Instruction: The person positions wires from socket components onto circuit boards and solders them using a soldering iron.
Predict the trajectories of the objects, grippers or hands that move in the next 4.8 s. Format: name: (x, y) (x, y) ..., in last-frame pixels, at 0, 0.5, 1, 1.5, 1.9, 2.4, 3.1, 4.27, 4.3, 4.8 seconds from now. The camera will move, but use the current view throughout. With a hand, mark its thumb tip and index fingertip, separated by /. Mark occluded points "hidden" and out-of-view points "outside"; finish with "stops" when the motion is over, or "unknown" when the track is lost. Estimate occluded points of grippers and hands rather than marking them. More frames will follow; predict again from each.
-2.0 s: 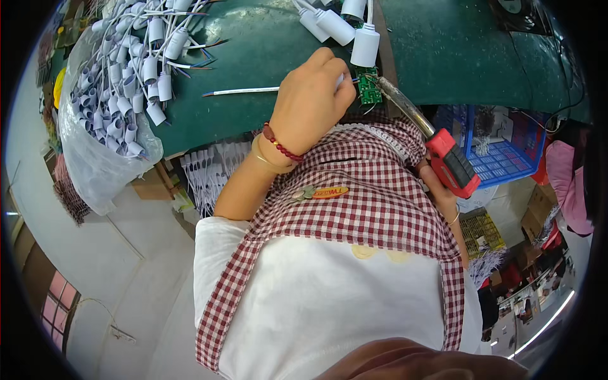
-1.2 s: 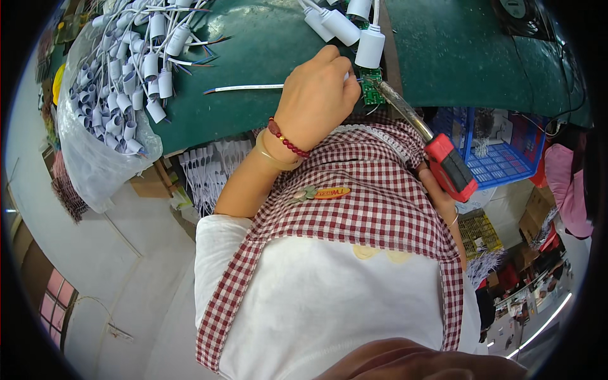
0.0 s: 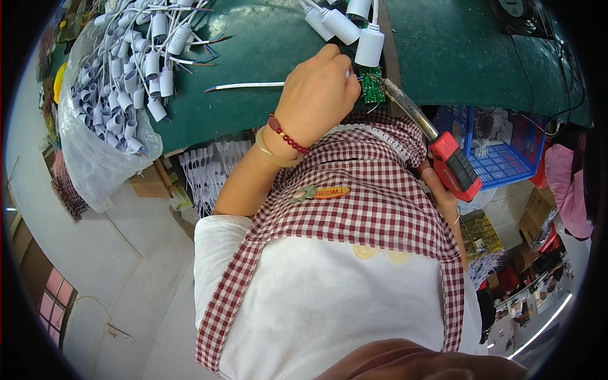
red soldering gun: (451, 162) (456, 162) (460, 163) (466, 159) (470, 156) (475, 150) (476, 147) (477, 147) (479, 147) (463, 115)
white lamp socket with wire: (345, 76) (345, 75) (337, 84) (339, 59) (334, 60) stops
white lamp socket with wire: hidden hidden hidden hidden hidden hidden (193, 40) (240, 6) stops
white lamp socket with wire: hidden hidden hidden hidden hidden hidden hidden (245, 32) (250, 32) (348, 109)
left hand: (349, 76)/(338, 77) (348, 76)/(339, 77) (322, 93)/(328, 76) (303, 60)/(320, 49) outside (199, 2)/(192, 1) (102, 89)/(103, 87) (252, 34)/(239, 24) (252, 34)/(238, 24) (356, 106)/(364, 104)
right hand: (422, 170)/(426, 165) (427, 169)/(429, 162) (430, 171)/(433, 157) (434, 166)/(439, 151) (436, 162)/(444, 142) (443, 155)/(450, 133) (444, 151)/(450, 129) (445, 151)/(451, 127) (446, 152)/(453, 126) (411, 128)/(423, 91)

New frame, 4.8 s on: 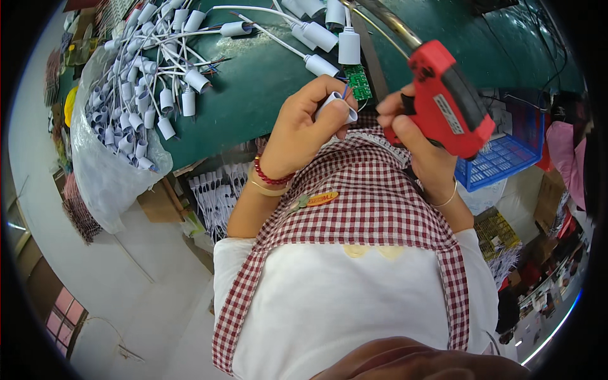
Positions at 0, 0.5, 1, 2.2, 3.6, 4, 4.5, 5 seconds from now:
red soldering gun: (444, 95) (400, 98) (409, 113) (449, 156) (456, 165) (455, 162) (445, 160) (460, 160)
white lamp socket with wire: (337, 107) (347, 137) (354, 137) (336, 100) (339, 95) stops
left hand: (343, 103)/(351, 102) (362, 124)/(364, 120) (367, 126)/(365, 124) (345, 96)/(343, 93) stops
right hand: (398, 117)/(403, 81) (377, 121)/(385, 93) (381, 127)/(393, 99) (420, 167)/(425, 153) (427, 175)/(431, 167) (427, 173)/(431, 164) (421, 169)/(425, 164) (432, 169)/(434, 158)

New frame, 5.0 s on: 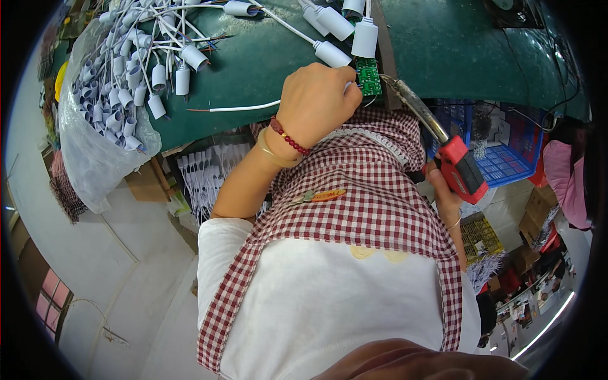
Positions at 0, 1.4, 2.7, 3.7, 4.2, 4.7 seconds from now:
red soldering gun: (460, 166) (504, 158) (531, 160) (525, 138) (534, 138) (556, 134)
green circuit board strip with sockets: (367, 66) (362, 62) (294, 48) (300, 10) (148, 213) (191, 225)
white lamp socket with wire: (332, 54) (332, 54) hidden hidden (204, 254) hidden
white lamp socket with wire: (346, 86) (324, 89) (277, 105) (247, 167) (232, 204) hidden
left hand: (353, 87)/(345, 87) (385, 104)/(398, 92) (280, 27)/(266, 27) (311, 29)/(307, 30) (132, 238)/(104, 182) (187, 224)/(178, 234)
right hand: (430, 171)/(433, 161) (479, 150)/(487, 134) (509, 146)/(518, 136) (507, 124)/(514, 113) (511, 120)/(520, 109) (530, 109)/(536, 92)

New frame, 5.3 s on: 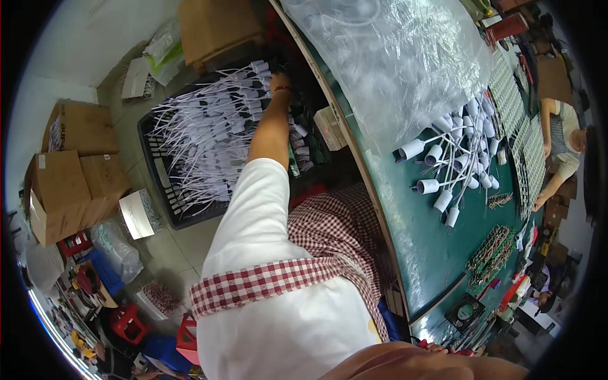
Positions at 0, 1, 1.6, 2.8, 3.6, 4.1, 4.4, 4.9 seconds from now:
red soldering gun: hidden (439, 358) (435, 362) (460, 339) (453, 320) (448, 316) (444, 322) (441, 346)
green circuit board strip with wires: (499, 200) (499, 200) (490, 206) (451, 308) (444, 296) (453, 292) (444, 294) (443, 278)
left hand: (282, 74)/(274, 68) (478, 225)/(477, 224) (484, 215)/(483, 205) (457, 304)/(444, 312) (455, 298)/(447, 296) (455, 302)/(452, 287) (452, 302)/(446, 293) (446, 270)/(452, 284)
right hand: (464, 326)/(470, 322) (436, 352)/(441, 344) (433, 355)/(438, 349) (459, 323)/(463, 325) (446, 309)/(450, 307) (435, 311)/(450, 311) (435, 311)/(446, 311) (439, 330)/(443, 334)

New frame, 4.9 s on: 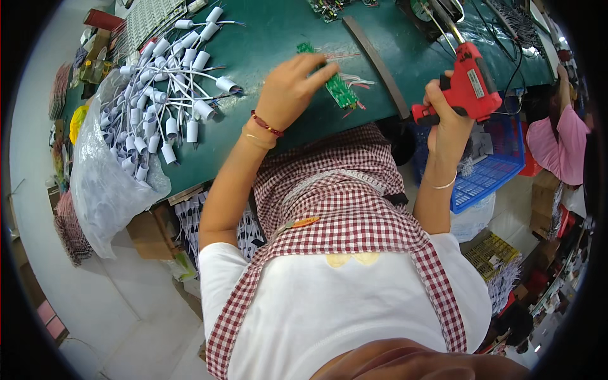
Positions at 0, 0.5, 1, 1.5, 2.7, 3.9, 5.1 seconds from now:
red soldering gun: (469, 84) (487, 104) (487, 106) (484, 103) (484, 99) (462, 66) (455, 62)
long dark metal bar: (377, 65) (381, 68) (346, 71) (334, 76) stops
white lamp socket with wire: (228, 85) (228, 85) (228, 85) (228, 85) (228, 85) (228, 85) (275, 52)
short thin red wire: (346, 56) (347, 54) (349, 53) (350, 51) (335, 32) hidden hidden
left hand: (311, 77)/(335, 63) (367, 64)/(390, 64) (327, 67)/(353, 69) (338, 56)/(344, 54) (339, 27)/(331, 27) (362, 117)/(361, 73) (288, 51)/(287, 51)
right hand: (430, 85)/(447, 73) (452, 101)/(466, 91) (453, 104)/(466, 95) (450, 101)/(463, 92) (452, 98)/(464, 89) (428, 71)/(437, 59) (425, 75)/(432, 58)

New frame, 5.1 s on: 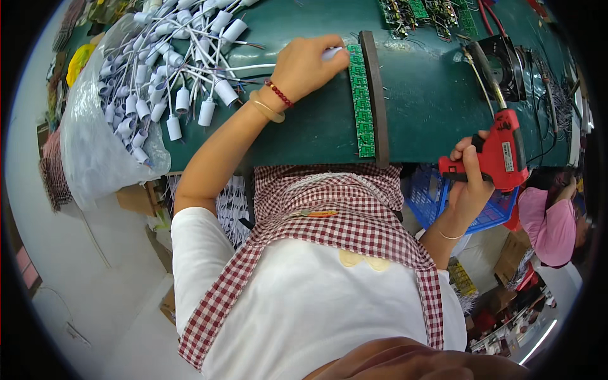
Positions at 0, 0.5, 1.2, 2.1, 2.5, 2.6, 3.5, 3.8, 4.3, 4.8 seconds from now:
red soldering gun: (502, 149) (454, 118) (435, 119) (450, 123) (448, 125) (441, 120) (558, 186) (542, 141) (542, 175) (531, 183)
white lamp socket with wire: (332, 54) (335, 53) (338, 55) (339, 56) (340, 56) (339, 56) (332, 55) (328, 58) (332, 54) (355, 35)
right hand: (470, 147)/(483, 131) (428, 131)/(432, 118) (409, 136)/(416, 130) (421, 136)/(426, 131) (420, 138)/(425, 128) (415, 135)/(421, 130) (543, 169)/(545, 159) (531, 133)/(526, 137) (534, 167)/(534, 161) (524, 175)/(521, 170)

